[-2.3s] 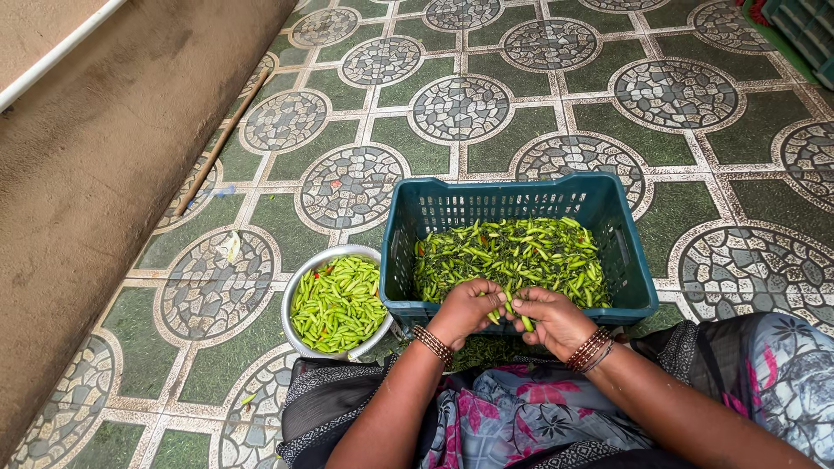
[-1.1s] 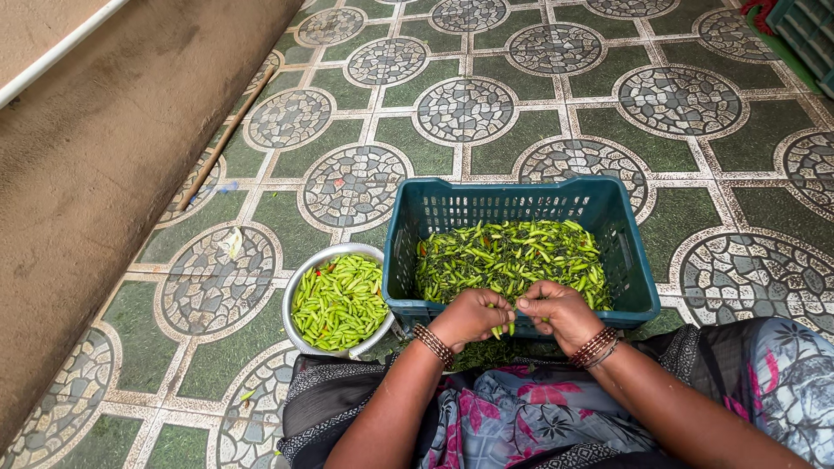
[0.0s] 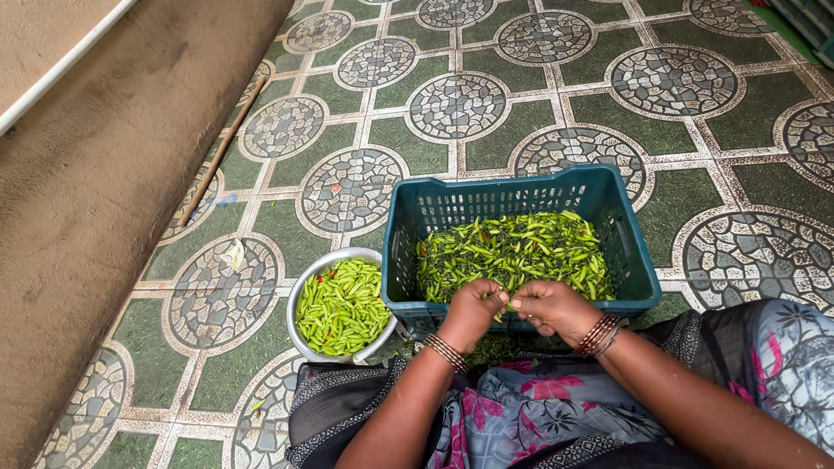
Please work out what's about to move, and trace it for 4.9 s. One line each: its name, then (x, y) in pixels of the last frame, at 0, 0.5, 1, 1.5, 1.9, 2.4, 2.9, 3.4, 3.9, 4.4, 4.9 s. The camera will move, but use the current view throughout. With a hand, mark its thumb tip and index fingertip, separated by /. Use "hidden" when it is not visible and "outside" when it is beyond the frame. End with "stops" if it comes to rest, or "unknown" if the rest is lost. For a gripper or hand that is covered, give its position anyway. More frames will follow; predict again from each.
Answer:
small handful of green chilies: (507, 306) (495, 292) (507, 306) (508, 302) (507, 312) (531, 275) (529, 278) (527, 283) (519, 302) (547, 303) (551, 311)
left hand: (509, 293)/(507, 295) (502, 283)/(503, 284) (504, 293)/(506, 293) (507, 288)/(507, 290) (513, 303)/(512, 308) (488, 331)/(492, 326) (504, 326)/(516, 322) (503, 304)/(509, 296) (528, 308)/(525, 300) (453, 263)/(451, 263) (319, 242)/(306, 244)
right hand: (516, 304)/(519, 309) (528, 286)/(528, 288) (520, 305)/(517, 316) (520, 310)/(521, 300) (536, 309)/(524, 292) (533, 283)/(530, 283) (535, 280)/(534, 289) (531, 286)/(534, 296) (533, 288)/(535, 303) (539, 281)/(540, 293) (532, 286)/(534, 304)

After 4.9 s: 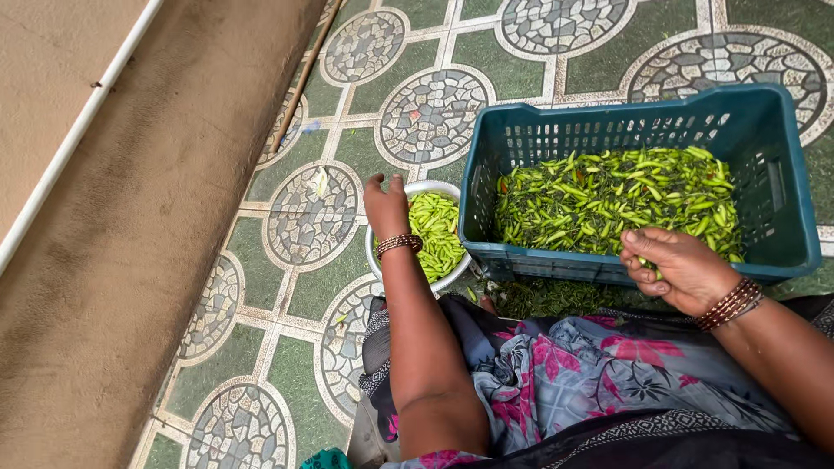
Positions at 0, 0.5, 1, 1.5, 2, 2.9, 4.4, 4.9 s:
small handful of green chilies: (650, 264) (618, 258) (624, 248) (624, 250) (563, 230) hidden hidden hidden
left hand: (398, 172)/(386, 173) (595, 248)/(594, 239) (577, 244)/(578, 219) (609, 253)/(611, 244) (547, 213)/(557, 211) (621, 426)/(627, 407) (689, 468)/(668, 443) (697, 464)/(669, 432)
right hand: (631, 235)/(630, 256) (659, 205)/(597, 225) (656, 203)/(610, 218) (652, 206)/(594, 224) (606, 244)/(577, 247) (636, 368)/(621, 358) (600, 314)/(614, 314) (609, 351)/(600, 349)

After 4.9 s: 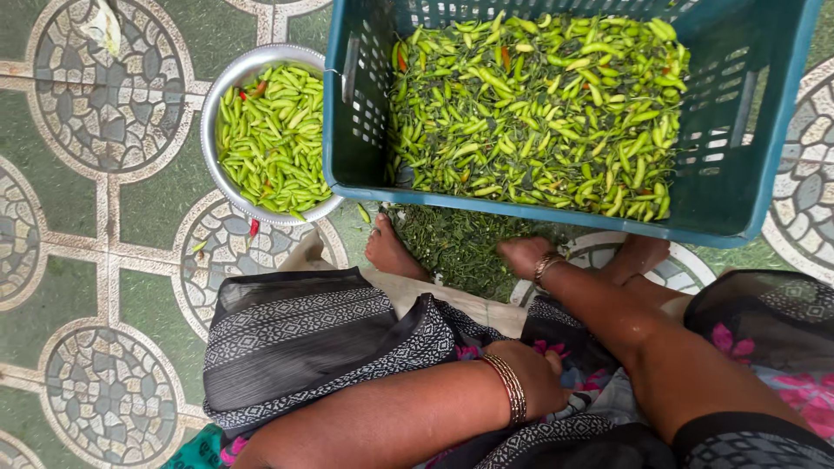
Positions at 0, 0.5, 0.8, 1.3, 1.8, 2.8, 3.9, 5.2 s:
green chili: hidden hidden hidden (512, 268) (483, 227) (544, 211) (530, 190) (527, 181)
left hand: (570, 392)/(551, 350) (572, 389)/(551, 347) (575, 392)/(550, 350) (578, 395)/(553, 350) (535, 311)/(510, 276) (520, 203)/(511, 197) (536, 218)/(513, 214) (522, 181)/(518, 179)
right hand: (509, 256)/(502, 252) (516, 253)/(506, 241) (510, 247)/(517, 249) (487, 271)/(483, 275) (476, 235)/(467, 232) (534, 195)/(531, 197) (560, 168)/(533, 160) (531, 159)/(528, 158)

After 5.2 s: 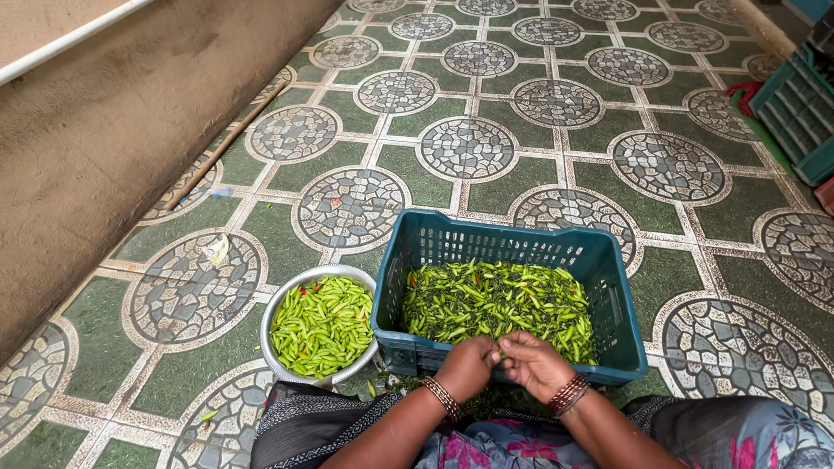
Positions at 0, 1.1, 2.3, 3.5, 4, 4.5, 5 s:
bunch of green chilies: hidden hidden hidden (559, 309) (569, 331) (546, 361) (568, 344)
left hand: (499, 355)/(496, 354) (502, 351)/(503, 353) (523, 436)/(524, 427) (502, 423)/(502, 414) (515, 320)/(517, 312) (515, 350)/(526, 339) (518, 358)/(533, 352)
right hand: (504, 339)/(502, 340) (514, 328)/(510, 326) (511, 300)/(520, 297) (537, 301)/(535, 286) (565, 328)/(560, 307) (555, 362)/(545, 340) (579, 341)/(569, 318)

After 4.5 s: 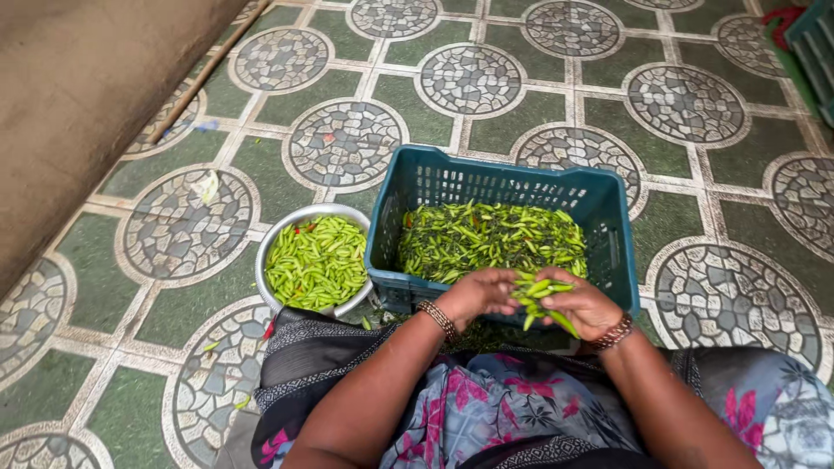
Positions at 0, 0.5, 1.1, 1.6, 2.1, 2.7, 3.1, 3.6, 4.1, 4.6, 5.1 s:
bunch of green chilies: (538, 298) (561, 283) (552, 285) (544, 304) (528, 314) (524, 307) (525, 308) (529, 303) (518, 307) stops
left hand: (508, 288)/(519, 278) (511, 295)/(525, 291) (502, 290)/(510, 289) (485, 274)/(487, 279) (500, 270)/(495, 269) (497, 296)/(510, 284) (487, 278)/(492, 273) (490, 281)/(488, 282) (501, 298)/(497, 292) (504, 293)/(506, 290) (507, 292)/(503, 285)
right hand: (546, 300)/(539, 279) (572, 280)/(564, 258) (558, 283)/(551, 262) (551, 302)/(543, 286) (538, 315)/(531, 299) (528, 306)/(523, 293) (529, 306)/(524, 292) (533, 301)/(530, 287) (519, 304)/(512, 288) stops

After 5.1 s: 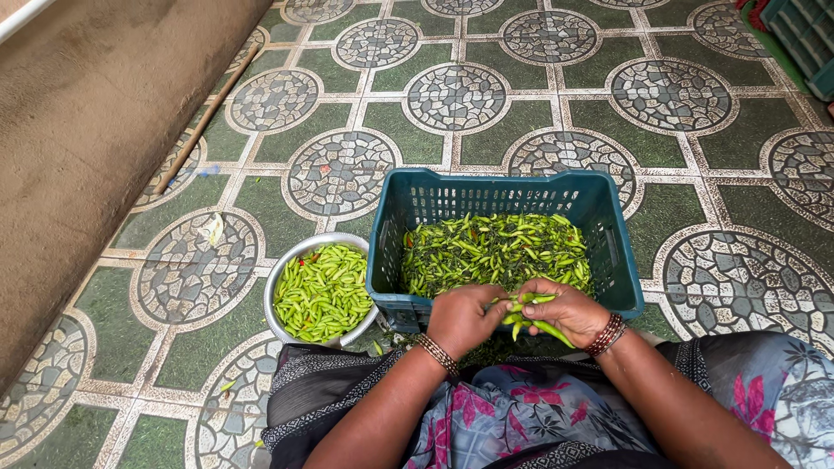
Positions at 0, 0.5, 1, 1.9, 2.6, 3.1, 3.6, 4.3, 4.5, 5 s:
bunch of green chilies: (526, 313) (527, 314) (522, 307) (535, 313) (537, 313) (539, 308) (540, 309) (539, 300) (555, 285) (538, 298)
left hand: (511, 303)/(507, 296) (513, 313)/(510, 304) (481, 288)/(490, 289) (503, 309)/(505, 306) (505, 323)/(507, 319) (508, 316)/(511, 315) (512, 306)/(510, 303) (511, 297)/(503, 295) (488, 277)/(486, 279) (491, 290)/(498, 293)
right hand: (527, 306)/(521, 297) (523, 309)/(516, 299) (526, 306)/(524, 298) (537, 306)/(536, 300) (538, 309)/(538, 298) (539, 303)/(539, 294) (540, 301)/(540, 293) (544, 299)/(544, 286) (561, 288)/(559, 271) (541, 293)/(538, 283)

